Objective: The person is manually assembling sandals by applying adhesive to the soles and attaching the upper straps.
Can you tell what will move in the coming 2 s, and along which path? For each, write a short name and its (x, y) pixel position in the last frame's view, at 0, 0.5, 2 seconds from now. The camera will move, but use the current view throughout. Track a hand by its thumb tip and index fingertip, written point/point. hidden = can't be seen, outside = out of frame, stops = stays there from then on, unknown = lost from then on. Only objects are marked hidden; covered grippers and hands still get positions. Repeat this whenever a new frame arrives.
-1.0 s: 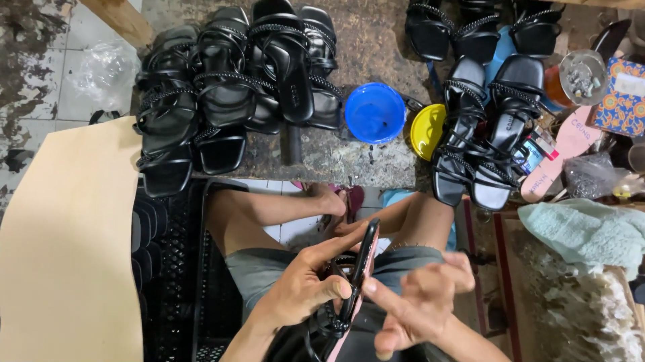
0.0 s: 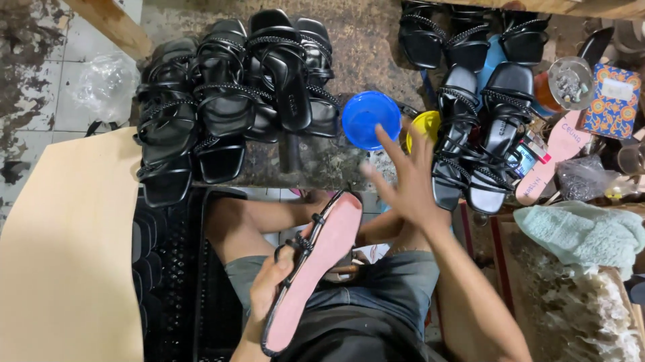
black strappy sandal with pink sole: (312, 269) (317, 271) (354, 297)
left hand: (288, 257)/(316, 231) (298, 272)/(311, 286) (328, 318)/(357, 279)
right hand: (365, 167)/(376, 129) (403, 180)/(378, 175) (377, 347)/(370, 300)

